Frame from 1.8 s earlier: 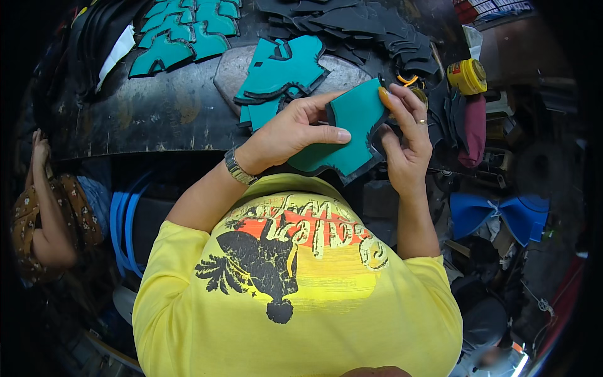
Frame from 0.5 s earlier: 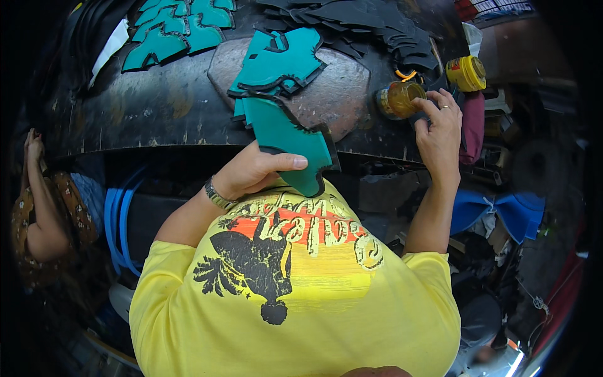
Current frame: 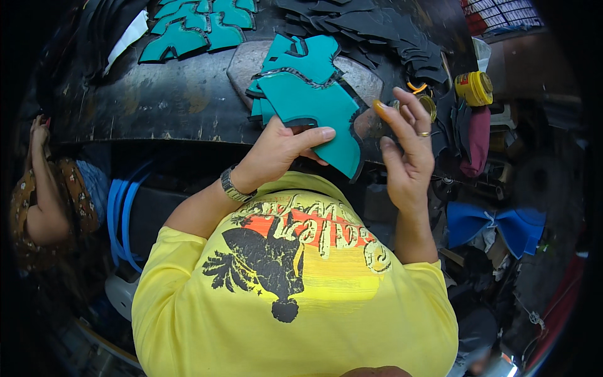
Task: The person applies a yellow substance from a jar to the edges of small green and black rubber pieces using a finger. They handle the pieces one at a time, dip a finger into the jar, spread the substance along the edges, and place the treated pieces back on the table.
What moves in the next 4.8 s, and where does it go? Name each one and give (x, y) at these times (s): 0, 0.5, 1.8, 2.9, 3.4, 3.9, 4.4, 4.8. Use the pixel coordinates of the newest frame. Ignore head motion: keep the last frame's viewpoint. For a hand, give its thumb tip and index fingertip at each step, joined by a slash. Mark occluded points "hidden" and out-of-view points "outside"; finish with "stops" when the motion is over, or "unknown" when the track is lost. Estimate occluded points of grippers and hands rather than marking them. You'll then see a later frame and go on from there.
green rubber piece with black edging: (316, 111) (317, 108) (172, 69) stops
green rubber piece with black edging: (305, 60) (305, 60) (305, 60) (310, 62) (328, 61) (357, 142) (354, 142) (346, 137)
left hand: (328, 134)/(332, 115) (329, 122)/(341, 107) (179, 72)/(182, 68) (326, 75)/(303, 37) (338, 75)/(328, 45) (366, 136)/(373, 112) (362, 136)/(373, 107) (354, 121)/(365, 100)
right hand: (389, 143)/(379, 111) (365, 143)/(350, 111) (365, 144)/(360, 128) (438, 110)/(432, 102) (459, 108)/(453, 95) (425, 147)/(419, 118) (396, 139)/(394, 110) (375, 154)/(367, 132)

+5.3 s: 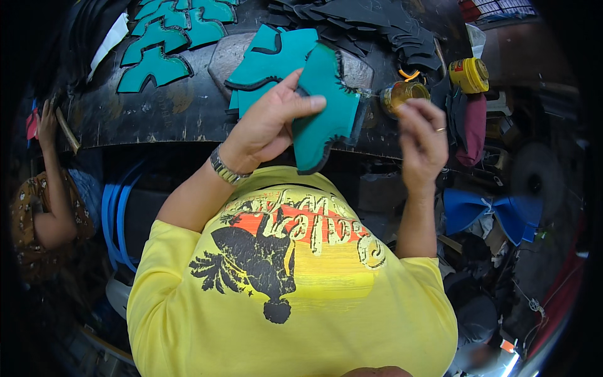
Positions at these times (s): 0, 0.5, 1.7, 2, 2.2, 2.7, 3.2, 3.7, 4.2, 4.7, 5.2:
green rubber piece with black edging: (320, 111) (307, 125) (328, 92) (325, 87) (320, 82) (149, 79) (149, 88) stops
green rubber piece with black edging: (278, 62) (278, 62) (278, 62) (278, 62) (278, 62) (278, 62) (278, 62) (281, 58) (308, 54) (330, 129) (333, 136)
left hand: (321, 98)/(328, 70) (312, 163)/(320, 153) (320, 102)/(339, 106) (320, 95)/(337, 100) (314, 88)/(331, 93) (149, 93)/(151, 93) (148, 103)/(145, 128) (294, 78)/(274, 42) (310, 70)/(303, 55) (340, 128)/(346, 92) (339, 137)/(349, 98)
right hand: (400, 128)/(397, 107) (433, 112)/(426, 99) (361, 140)/(353, 110) (361, 145)/(347, 133) (355, 150)/(334, 148) (348, 140)/(335, 124) (367, 141)/(367, 117) (428, 95)/(424, 89) (468, 93)/(443, 85) (422, 134)/(418, 110) (379, 124)/(376, 96)

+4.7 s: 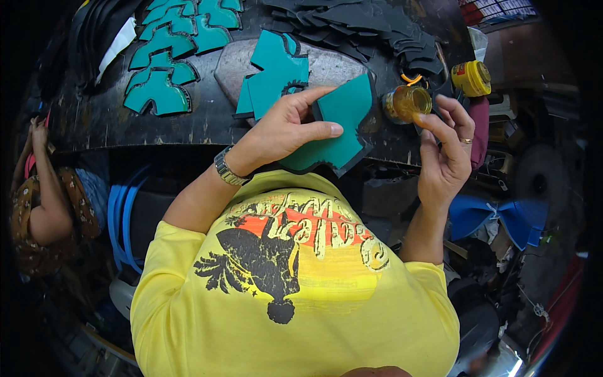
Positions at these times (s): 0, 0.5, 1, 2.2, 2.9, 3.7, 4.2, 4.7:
green rubber piece with black edging: (332, 132) (335, 138) (331, 137) (304, 106) (319, 100) (329, 93) (234, 74) (147, 117)
left hand: (342, 131)/(348, 96) (341, 139)/(352, 102) (335, 128)/(349, 99) (309, 140)/(320, 134) (330, 121)/(343, 110) (325, 101)/(341, 103) (251, 97)/(259, 87) (152, 123)/(155, 119)
right hand: (423, 136)/(418, 113) (380, 128)/(377, 99) (363, 155)/(351, 133) (437, 125)/(429, 104) (369, 140)/(364, 91) (363, 150)/(353, 136) (353, 155)/(334, 141) (347, 141)/(333, 125)

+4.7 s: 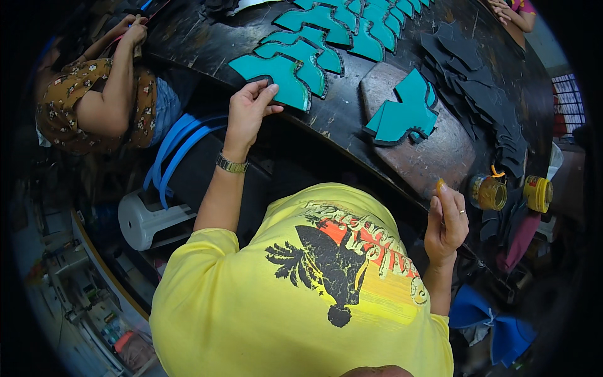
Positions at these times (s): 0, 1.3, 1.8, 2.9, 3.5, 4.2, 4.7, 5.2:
green rubber piece with black edging: (410, 110) (409, 108) (405, 110) (431, 181) (428, 181) (421, 175) (405, 163) (433, 153)
left hand: (274, 84)/(275, 82) (414, 112)/(423, 68) (410, 110)/(426, 65) (451, 172)/(463, 157) (452, 163)/(463, 155) (426, 164)/(433, 143) (392, 185)/(398, 182) (432, 169)/(437, 170)
right hand: (436, 200)/(438, 184) (517, 193)/(514, 184) (491, 225)/(497, 210) (465, 187)/(477, 154) (441, 204)/(447, 185) (489, 217)/(492, 200) (500, 209)/(500, 200) (449, 200)/(467, 165)

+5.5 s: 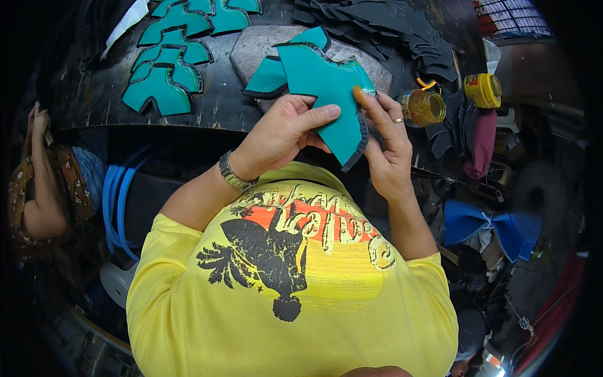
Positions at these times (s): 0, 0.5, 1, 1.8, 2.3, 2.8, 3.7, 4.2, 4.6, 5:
green rubber piece with black edging: (330, 90) (338, 92) (332, 84) (193, 16) outside outside hidden hidden hidden hidden
green rubber piece with black edging: (280, 68) (280, 68) (280, 68) (280, 68) (280, 68) (280, 68) (333, 75) (346, 140) (352, 142) (358, 154)
left hand: (330, 105)/(346, 106) (335, 101)/(352, 111) (334, 93)/(346, 103) (193, 33)/(201, 25) outside outside (328, 88)/(334, 46) (363, 133)/(359, 123) (365, 129)/(370, 118) (373, 140)/(384, 114)
right hand: (365, 134)/(359, 94) (369, 141)/(360, 121) (374, 148)/(348, 141) (341, 107)/(339, 82) (339, 113)/(340, 88) (336, 115)/(338, 90) (441, 106)/(437, 100) (420, 98)/(424, 101) (438, 130)/(442, 116) (411, 139)/(403, 110)

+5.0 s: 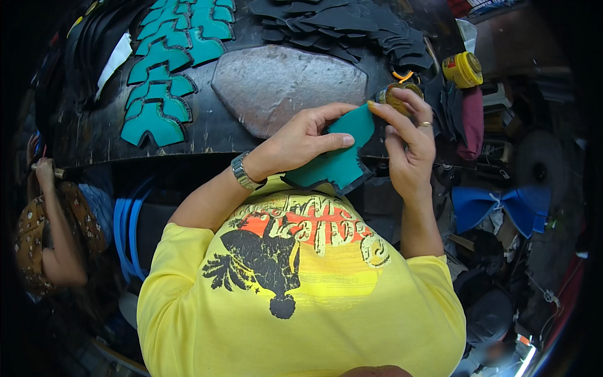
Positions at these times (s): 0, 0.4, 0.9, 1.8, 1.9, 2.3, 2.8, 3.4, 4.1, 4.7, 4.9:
green rubber piece with black edging: (336, 156) (333, 150) (330, 149) (318, 143) (310, 146) (300, 110) (316, 103) (320, 101) (320, 99) (268, 72) (217, 41)
left hand: (354, 140)/(362, 113) (347, 128)/(358, 107) (344, 119)/(357, 108) (315, 148)/(323, 121) (303, 160)/(316, 139) (300, 125)/(314, 135) (323, 116)/(335, 122) (319, 110)/(337, 112) (315, 104)/(332, 108) (273, 81)/(284, 83) (225, 49)/(231, 51)
right hand: (392, 132)/(377, 106) (377, 138)/(370, 114) (362, 160)/(346, 143) (427, 123)/(418, 95) (428, 121)/(418, 98) (428, 114)/(420, 100) (363, 133)/(358, 89) (353, 135)/(342, 99) (357, 147)/(341, 125) (358, 142)/(336, 130) (343, 122)/(335, 99)

